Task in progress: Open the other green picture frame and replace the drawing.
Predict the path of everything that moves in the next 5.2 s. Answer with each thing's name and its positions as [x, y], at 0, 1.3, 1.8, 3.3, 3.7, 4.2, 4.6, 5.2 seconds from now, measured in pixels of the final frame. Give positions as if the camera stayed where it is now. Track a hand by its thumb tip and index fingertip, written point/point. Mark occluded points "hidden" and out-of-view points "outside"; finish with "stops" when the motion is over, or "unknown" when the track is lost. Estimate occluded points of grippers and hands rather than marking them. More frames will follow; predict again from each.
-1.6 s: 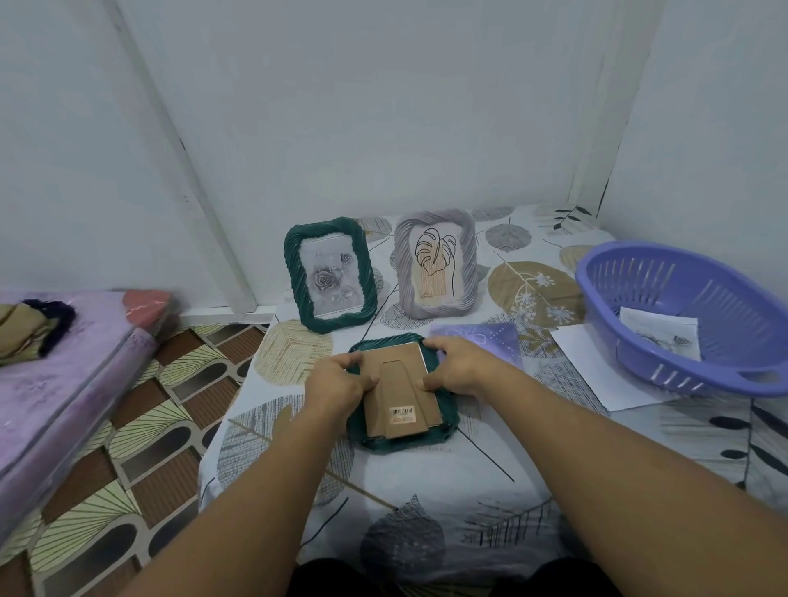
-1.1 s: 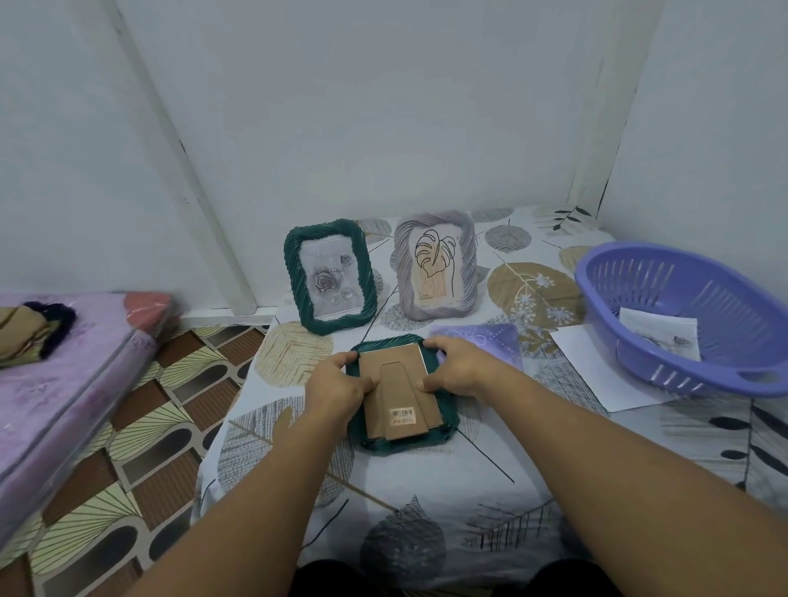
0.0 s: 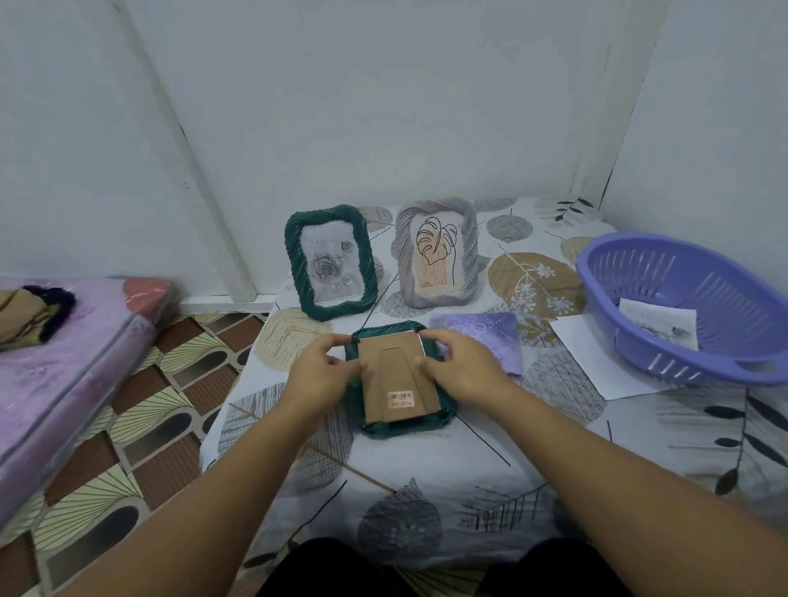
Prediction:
left hand: [366, 356]/[357, 338] [375, 427]/[371, 426] [377, 414]/[374, 416] [369, 378]/[375, 373] [396, 388]/[395, 379] stops
right hand: [417, 359]/[416, 329] [390, 406]/[391, 375] [389, 405]/[391, 376] [390, 404]/[390, 376] [424, 382]/[415, 380] [439, 417]/[440, 404] [444, 411]/[451, 408] [443, 412]/[443, 406]

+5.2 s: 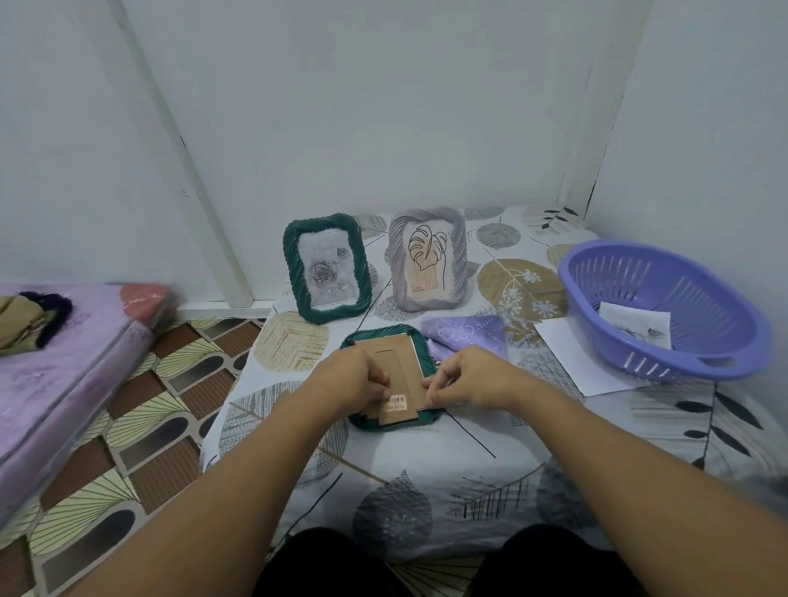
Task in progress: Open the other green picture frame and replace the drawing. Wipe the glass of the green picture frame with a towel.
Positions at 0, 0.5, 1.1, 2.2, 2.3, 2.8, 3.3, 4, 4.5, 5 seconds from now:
green picture frame with cat drawing: [390, 377] [390, 376] [391, 376] [402, 343] [408, 350] [399, 358] [387, 352] stops
small purple towel: [469, 335] [469, 335] [469, 335] [469, 335] [469, 335] [469, 335] [468, 337] [450, 317] [362, 330] [344, 340]
left hand: [390, 387]/[387, 377] [390, 388]/[387, 378] [347, 374]/[349, 383] [436, 366]/[428, 332] [404, 348]/[404, 326] [366, 350]/[382, 346] [359, 345]/[371, 338] [360, 348]/[370, 344] [371, 364]/[377, 343] [374, 363]/[378, 340]
right hand: [433, 408]/[433, 403] [431, 405]/[434, 401] [418, 373]/[423, 386] [423, 316]/[410, 315] [429, 322]/[415, 316] [428, 316]/[416, 324] [475, 346]/[512, 335] [451, 310]/[448, 308] [394, 339]/[371, 326] [393, 352]/[378, 343]

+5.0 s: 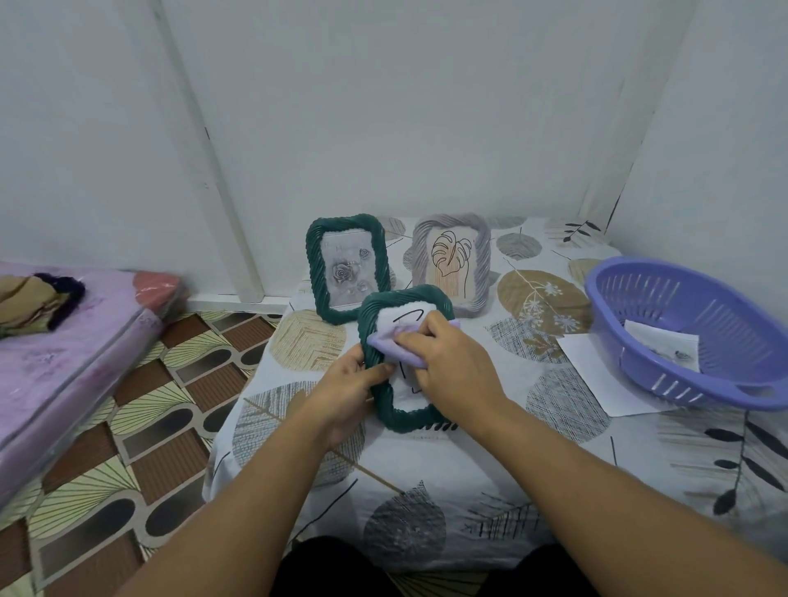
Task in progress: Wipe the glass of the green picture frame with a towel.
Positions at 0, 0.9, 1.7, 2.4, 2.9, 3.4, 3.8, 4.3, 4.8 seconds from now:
small purple towel: [396, 346] [399, 369] [412, 390] [417, 376] [418, 349] [388, 332] [391, 329] [396, 327] [398, 327]
right hand: [416, 358]/[400, 348] [416, 378]/[398, 367] [428, 396]/[400, 385] [438, 376]/[402, 361] [437, 356]/[409, 329] [414, 354]/[393, 334] [415, 345]/[397, 324] stops

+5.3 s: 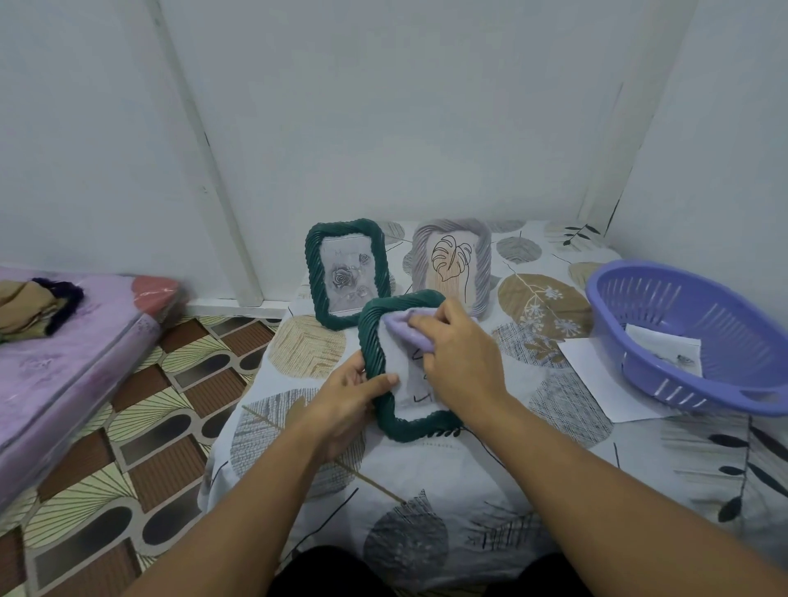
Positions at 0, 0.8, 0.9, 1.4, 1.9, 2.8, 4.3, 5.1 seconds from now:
small purple towel: [410, 329] [419, 327] [418, 329] [421, 330] [420, 335] [426, 342] [430, 337] [422, 355]
right hand: [431, 341]/[411, 321] [442, 340]/[423, 321] [438, 343]/[421, 324] [442, 346]/[423, 322] [442, 352]/[419, 328] [447, 358]/[426, 332] [447, 352]/[427, 323] [441, 365]/[418, 343]

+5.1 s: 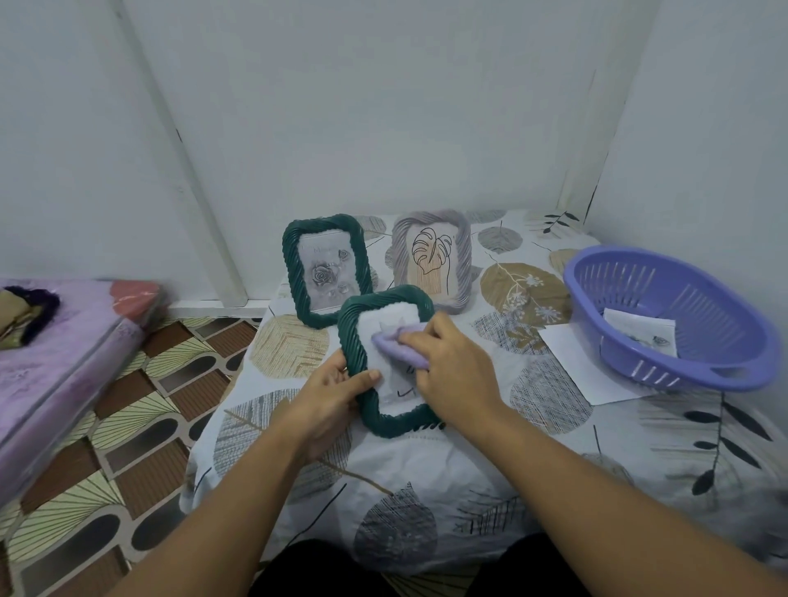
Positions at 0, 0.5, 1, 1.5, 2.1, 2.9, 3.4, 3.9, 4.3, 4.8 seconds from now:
small purple towel: [401, 347] [406, 351] [398, 364] [400, 365] [424, 355] [412, 375] [425, 359] [411, 383] [435, 367] [425, 387]
right hand: [420, 356]/[396, 336] [427, 363]/[403, 340] [415, 377]/[389, 354] [417, 374]/[395, 353] [443, 361]/[418, 337] [433, 381]/[403, 360] [444, 370]/[416, 346] [433, 393]/[401, 371] [455, 374]/[424, 351] [437, 400]/[417, 370]

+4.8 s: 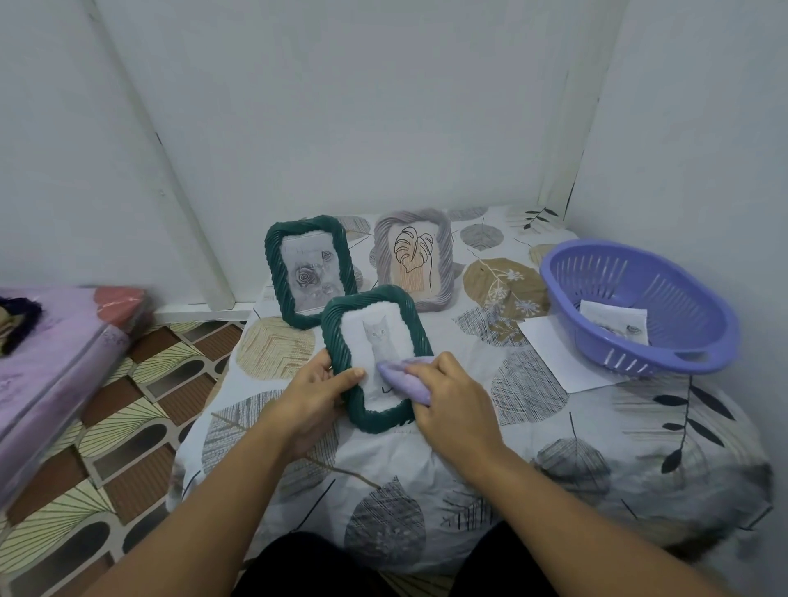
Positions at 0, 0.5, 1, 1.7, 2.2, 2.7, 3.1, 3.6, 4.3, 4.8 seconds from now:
green picture frame with cat drawing: [379, 358] [382, 358] [380, 359] [380, 359] [380, 359] [378, 360] [379, 359] [378, 360] [355, 347] [309, 339]
small purple towel: [406, 380] [410, 373] [401, 387] [385, 400] [397, 380] [385, 393] [386, 383] [398, 351] [440, 347] [415, 356]
left hand: [364, 374]/[366, 349] [365, 372]/[367, 349] [364, 374]/[367, 352] [364, 375]/[367, 351] [364, 372]/[368, 348] [365, 373]/[368, 350] [369, 372]/[371, 349] [365, 373]/[367, 346] [334, 354]/[340, 342] [283, 342]/[292, 328]
right hand: [418, 393]/[398, 365] [421, 387]/[405, 361] [413, 396]/[393, 376] [398, 409]/[377, 390] [413, 389]/[389, 369] [397, 404]/[373, 385] [399, 391]/[373, 373] [410, 356]/[388, 339] [456, 327]/[453, 332] [430, 346]/[428, 342]

